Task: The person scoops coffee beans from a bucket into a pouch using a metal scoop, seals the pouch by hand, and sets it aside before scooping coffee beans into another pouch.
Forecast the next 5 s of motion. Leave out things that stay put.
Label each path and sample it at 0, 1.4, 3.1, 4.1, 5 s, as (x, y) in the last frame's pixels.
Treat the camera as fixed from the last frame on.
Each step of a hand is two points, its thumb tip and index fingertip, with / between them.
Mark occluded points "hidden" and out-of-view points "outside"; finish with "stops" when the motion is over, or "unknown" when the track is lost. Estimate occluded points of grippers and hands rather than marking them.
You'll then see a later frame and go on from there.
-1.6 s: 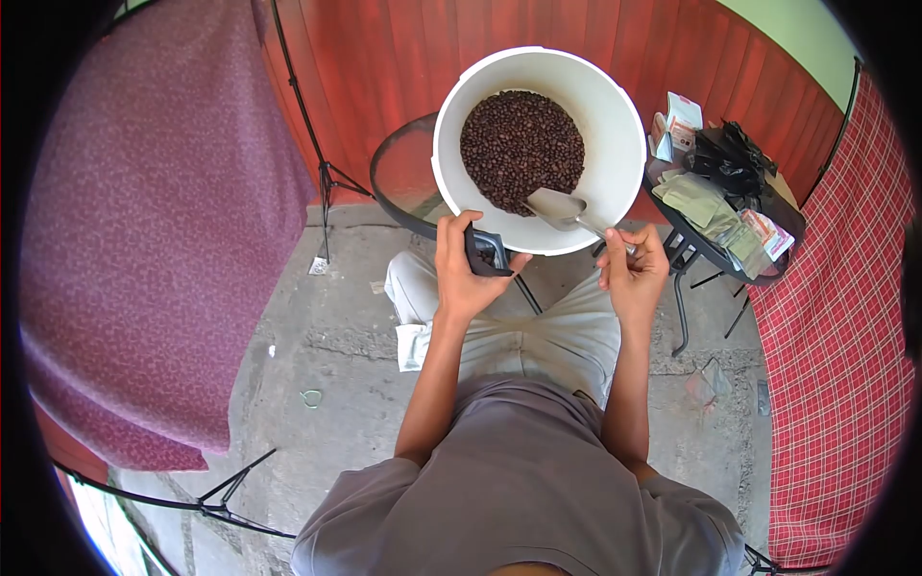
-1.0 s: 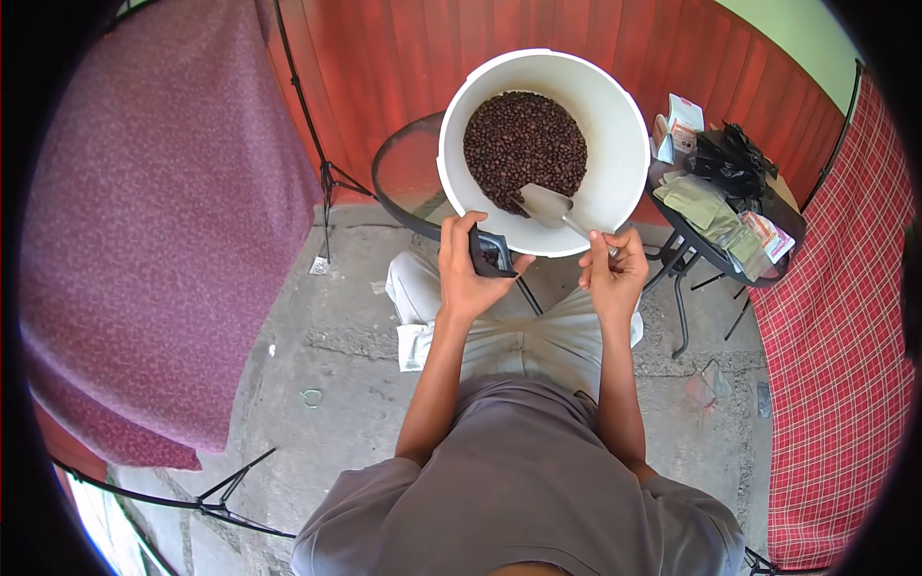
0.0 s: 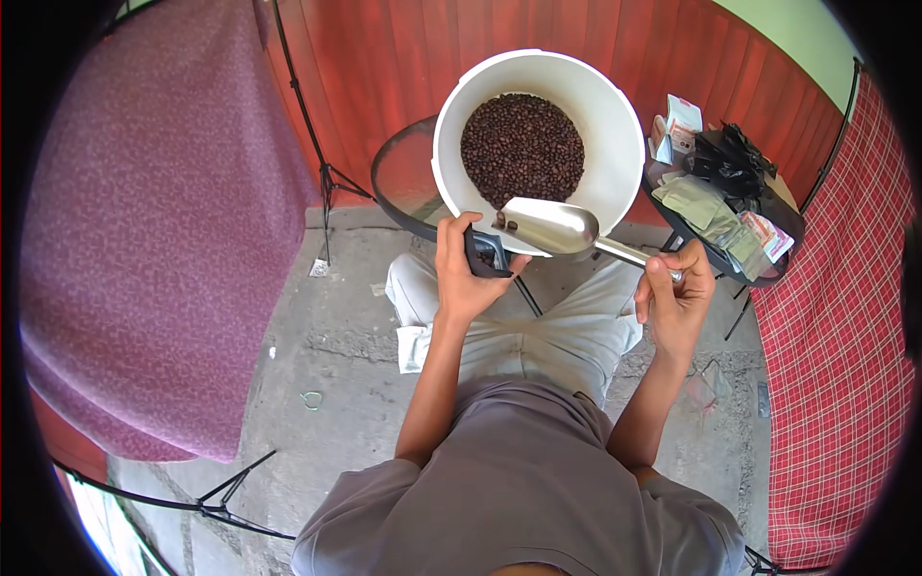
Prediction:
metal scoop: (571, 232) (577, 215) (549, 214) (545, 214) (563, 219)
right hand: (649, 256)/(665, 268) (643, 250)/(657, 260) (614, 227)/(608, 240) (603, 228)/(597, 237) (653, 238)/(647, 242)

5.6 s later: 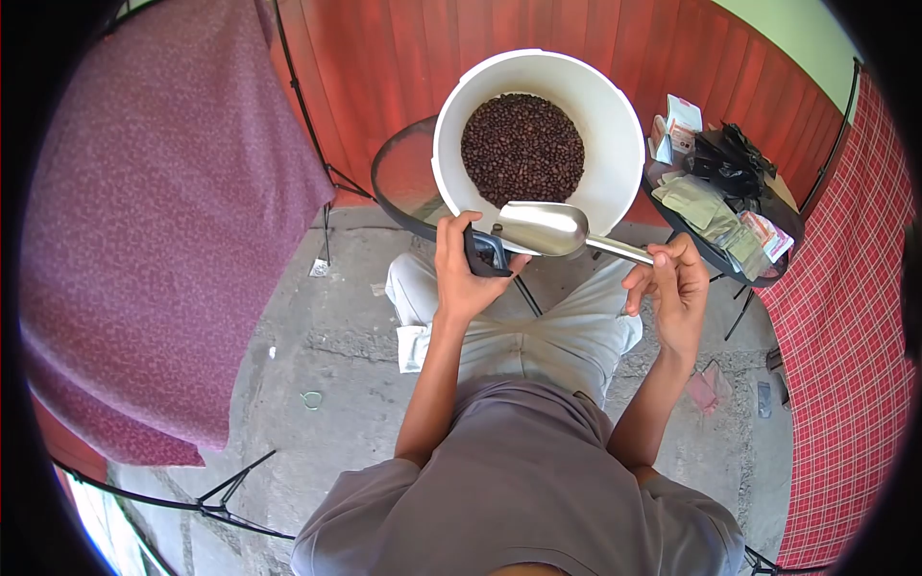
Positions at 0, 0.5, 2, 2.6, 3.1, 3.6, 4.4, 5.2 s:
metal scoop: (562, 233) (561, 233) (568, 227) (560, 218) (561, 209) (558, 206) (556, 211) (550, 230)
right hand: (657, 251)/(650, 255) (661, 250)/(653, 255) (615, 236)/(619, 242) (604, 230)/(605, 241) (618, 231)/(619, 243) (623, 233)/(626, 245) (627, 235)/(629, 247) (641, 239)/(644, 251)

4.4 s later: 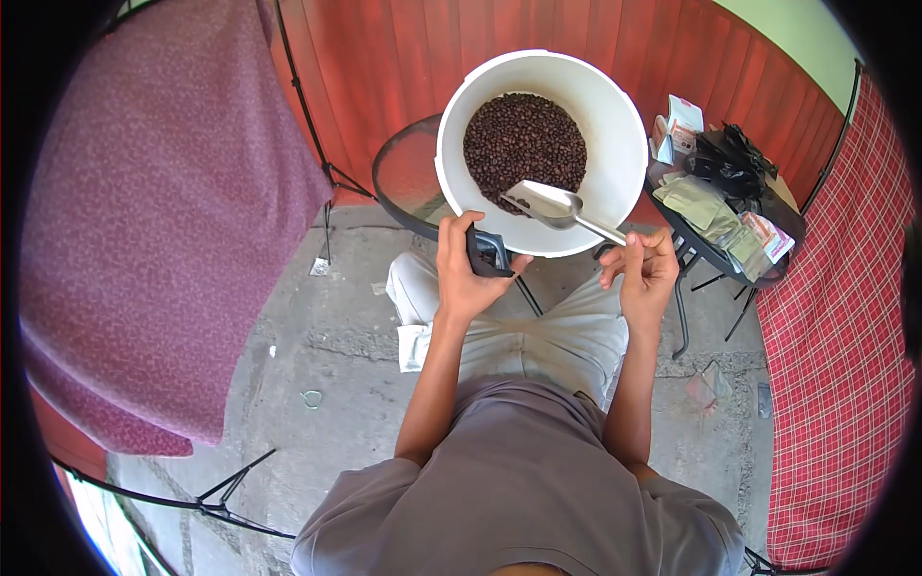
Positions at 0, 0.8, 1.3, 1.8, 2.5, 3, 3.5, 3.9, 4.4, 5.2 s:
metal scoop: (560, 210) (554, 229) (565, 236) (556, 252) (548, 253) (573, 222) (555, 222) (556, 218) (550, 216) (560, 210)
right hand: (631, 234)/(633, 246) (645, 238)/(648, 251) (662, 245)/(664, 258) (652, 257)/(659, 268) (634, 268)/(642, 271) (663, 245)/(667, 250) (607, 233)/(615, 240) (598, 233)/(606, 239) (589, 234)/(596, 237) (611, 232)/(618, 241)

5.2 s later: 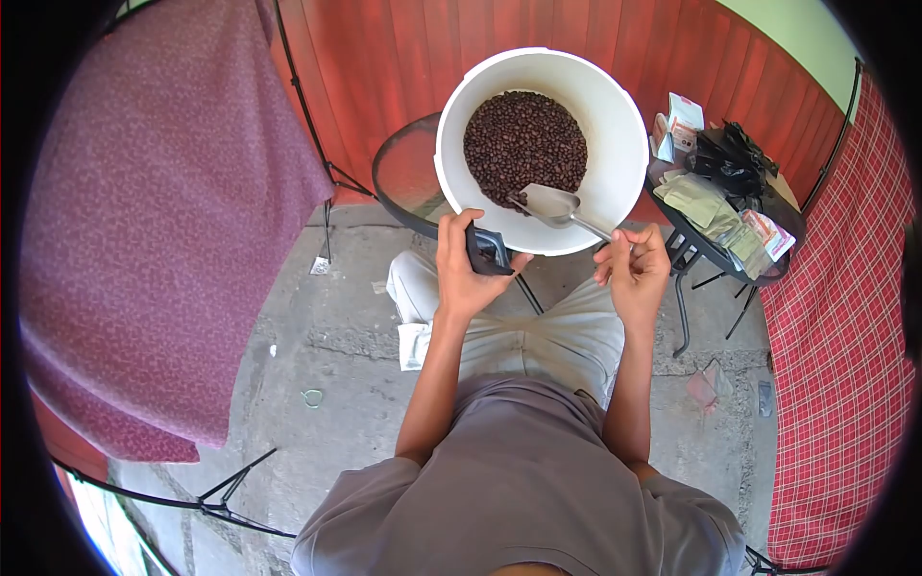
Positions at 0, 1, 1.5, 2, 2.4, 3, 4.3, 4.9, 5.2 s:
white plastic bucket of coffee beans: (542, 151) (541, 149) (541, 150) (540, 150) (541, 150) (529, 114) (518, 118) stops
metal scoop: (562, 210) (579, 247) (566, 247) (569, 215) (549, 215) (582, 95) hidden hidden hidden
black resealable pouch: (487, 251) (487, 251) (485, 252) (486, 250) (488, 251) (500, 121) (568, 144) (530, 245) (544, 267)
left hand: (524, 254)/(481, 210) (518, 258)/(481, 212) (518, 257)/(480, 211) (525, 255)/(481, 210) (527, 255)/(482, 210) (530, 130)/(486, 92) (615, 134)/(534, 85) (536, 259)/(535, 246) (545, 285)/(550, 267)
right hand: (613, 232)/(621, 242) (670, 272)/(684, 275) (651, 281)/(664, 279) (620, 238)/(630, 242) (587, 238)/(594, 223) (615, 233)/(643, 200) (586, 239)/(621, 202) (553, 280)/(561, 274) (569, 280)/(571, 256)

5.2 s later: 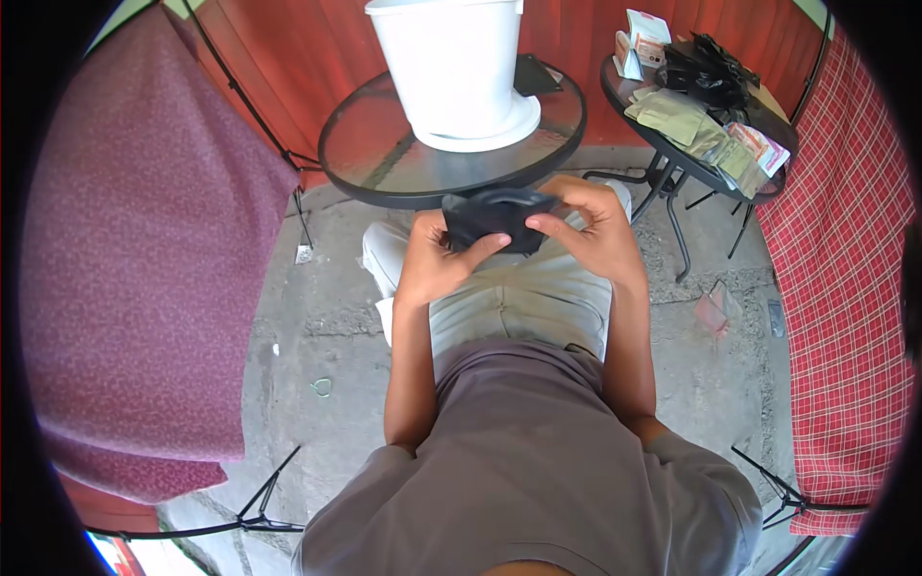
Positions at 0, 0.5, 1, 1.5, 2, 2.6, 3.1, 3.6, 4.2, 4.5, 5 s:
black resealable pouch: (497, 220) (488, 229) (490, 231) (431, 173) outside outside outside outside (407, 142) (471, 201) (463, 222)
left hand: (503, 240)/(505, 219) (489, 248)/(492, 222) (499, 242)/(498, 222) (436, 171)/(434, 165) (343, 0)/outside outside (376, 3)/outside outside (391, 118)/(393, 112) (474, 196)/(461, 171) (482, 260)/(453, 189)
right hand: (528, 231)/(525, 203) (520, 238)/(520, 216) (517, 229)/(523, 218) (524, 202)/(527, 163) (529, 200)/(531, 167) (541, 194)/(545, 164) (536, 195)/(540, 165) (538, 194)/(542, 163) (525, 189)/(526, 137) (527, 188)/(534, 148) (510, 210)/(519, 199)

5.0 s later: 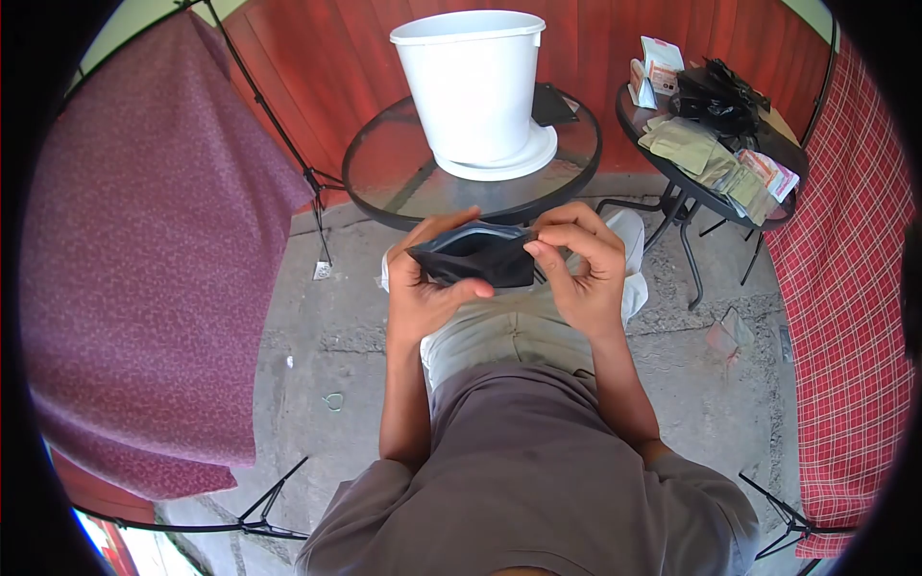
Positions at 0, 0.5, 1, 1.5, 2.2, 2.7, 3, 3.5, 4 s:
black resealable pouch: (480, 255) (485, 281) (504, 288) (509, 294) (517, 286) (518, 270) (500, 248) (501, 241) (536, 273)
left hand: (495, 291)/(471, 223) (478, 261)/(476, 262) (482, 261)/(474, 266) (497, 274)/(488, 277) (519, 299)/(520, 280) (528, 298)/(525, 264) (522, 287)/(515, 258) (525, 291)/(519, 256) (535, 293)/(533, 275)
right hand: (523, 245)/(531, 234) (506, 261)/(524, 258) (502, 270)/(515, 260) (505, 274)/(521, 261) (534, 256)/(559, 261) (532, 245)/(550, 256) (520, 280)/(541, 272) (524, 264)/(534, 254) (535, 244)/(546, 249)

